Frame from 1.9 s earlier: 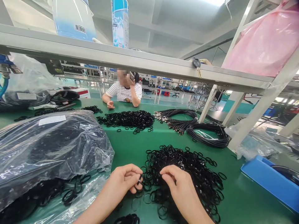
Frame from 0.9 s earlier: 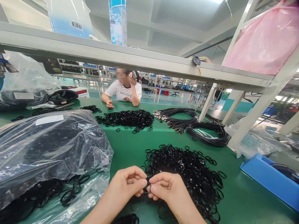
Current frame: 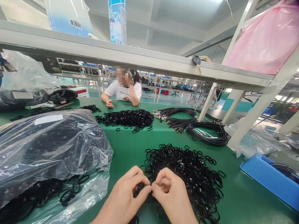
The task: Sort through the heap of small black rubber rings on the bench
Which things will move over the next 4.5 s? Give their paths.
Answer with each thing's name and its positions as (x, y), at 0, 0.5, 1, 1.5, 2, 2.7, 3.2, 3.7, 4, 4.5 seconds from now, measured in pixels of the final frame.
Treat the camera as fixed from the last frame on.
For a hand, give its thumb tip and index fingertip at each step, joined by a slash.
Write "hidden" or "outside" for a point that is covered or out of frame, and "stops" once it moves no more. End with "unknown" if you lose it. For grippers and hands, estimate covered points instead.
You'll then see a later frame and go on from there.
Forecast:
small cluster of black rubber rings: hidden hidden hidden hidden (155, 187) (139, 168) (152, 177) (151, 174) hidden hidden
left hand: (149, 185)/(149, 194) (139, 179)/(137, 185) (149, 181)/(152, 187) (148, 179)/(152, 184) (154, 189)/(155, 191) (141, 166)/(139, 172) (148, 173)/(148, 184) (149, 173)/(148, 181) (146, 178)/(148, 176) (153, 180)/(157, 184)
right hand: (154, 186)/(157, 186) (177, 166)/(173, 170) (163, 193)/(151, 195) outside (160, 191)/(155, 187) (162, 179)/(158, 179) (160, 176)/(157, 174) (157, 180)/(153, 171) (155, 223)/(152, 221) (158, 186)/(155, 188)

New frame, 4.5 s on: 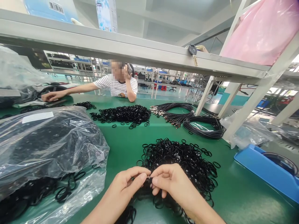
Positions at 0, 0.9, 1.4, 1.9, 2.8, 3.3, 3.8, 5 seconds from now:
bunch of black rubber rings: hidden (118, 192) (128, 172) (143, 181) (147, 180) (150, 181) (149, 179) (151, 184)
left hand: (149, 175)/(153, 177) (115, 193)/(118, 192) (129, 170)/(133, 170) (145, 178)/(142, 176) (148, 174)/(149, 175) (149, 178)/(149, 175) (147, 174)/(146, 175) (144, 183)/(150, 187)

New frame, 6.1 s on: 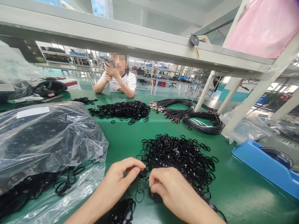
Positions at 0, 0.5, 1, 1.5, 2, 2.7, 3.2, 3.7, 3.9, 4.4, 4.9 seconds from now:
small black rubber ring: hidden (148, 180) (137, 171) hidden hidden hidden hidden hidden hidden hidden hidden
bunch of black rubber rings: hidden hidden hidden (123, 211) (144, 178) (148, 173) (140, 173) (149, 172) (151, 171) (156, 172) hidden
left hand: (140, 168)/(145, 171) (146, 177)/(151, 179) (142, 168)/(141, 171) (130, 163)/(140, 164) (148, 177)/(153, 169) (149, 172)/(146, 179) (144, 163)/(137, 175) (147, 170)/(147, 171) (145, 168)/(144, 171) (145, 171)/(146, 178) (145, 178)/(151, 181)
right hand: (158, 190)/(155, 196) (152, 178)/(148, 175) (160, 161)/(157, 166) (130, 216)/(124, 204) (144, 182)/(143, 182) (149, 173)/(148, 172) (160, 159)/(158, 158) (159, 171)/(151, 173) (160, 167)/(149, 165) (160, 170)/(151, 171) (179, 170)/(168, 174)

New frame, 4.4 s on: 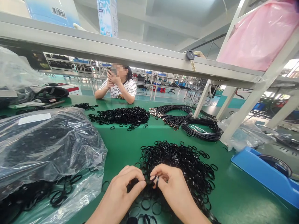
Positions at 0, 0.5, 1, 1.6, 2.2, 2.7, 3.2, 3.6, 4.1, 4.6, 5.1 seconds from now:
small cluster of black rubber rings: hidden hidden (146, 190) (143, 187) (140, 197) hidden hidden hidden hidden hidden hidden
small cluster of black rubber rings: hidden hidden hidden hidden hidden (147, 183) (143, 172) (149, 177) (145, 180) hidden hidden
left hand: (144, 180)/(144, 187) (144, 187)/(150, 191) (148, 187)/(147, 193) (145, 181)/(145, 182) (136, 173)/(142, 176) (146, 182)/(148, 184) (134, 165)/(134, 167) (132, 164)/(130, 165) (146, 177)/(142, 187) (145, 172)/(137, 185) (147, 177)/(143, 186)
right hand: (159, 179)/(150, 179) (179, 178)/(168, 183) (153, 189)/(151, 194) (152, 185)/(148, 182) (140, 206)/(138, 206) (146, 187)/(147, 184) (148, 180)/(150, 178) (152, 179)/(152, 176) (149, 182)/(142, 179) (165, 170)/(154, 170) (148, 186)/(145, 189)

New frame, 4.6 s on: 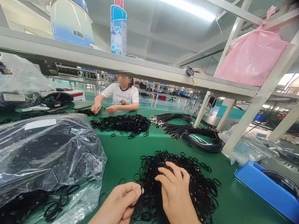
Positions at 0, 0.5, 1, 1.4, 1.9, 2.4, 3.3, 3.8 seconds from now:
small black rubber ring: (142, 190) (145, 192) (145, 199) (138, 190) (145, 201) (146, 202) (146, 200) (132, 183)
left hand: (147, 185)/(138, 198) (149, 190)/(144, 200) (142, 200)/(143, 210) (135, 194)/(136, 202) (140, 204)/(140, 212) (139, 206)/(140, 214) (139, 201)/(143, 210) (129, 185)/(130, 192)
right hand: (166, 183)/(156, 182) (148, 201)/(146, 203) (152, 205)/(148, 207) (155, 204)/(150, 207) (154, 204)/(148, 206) (156, 207)/(149, 209) (155, 206)/(149, 210) (166, 188)/(165, 192)

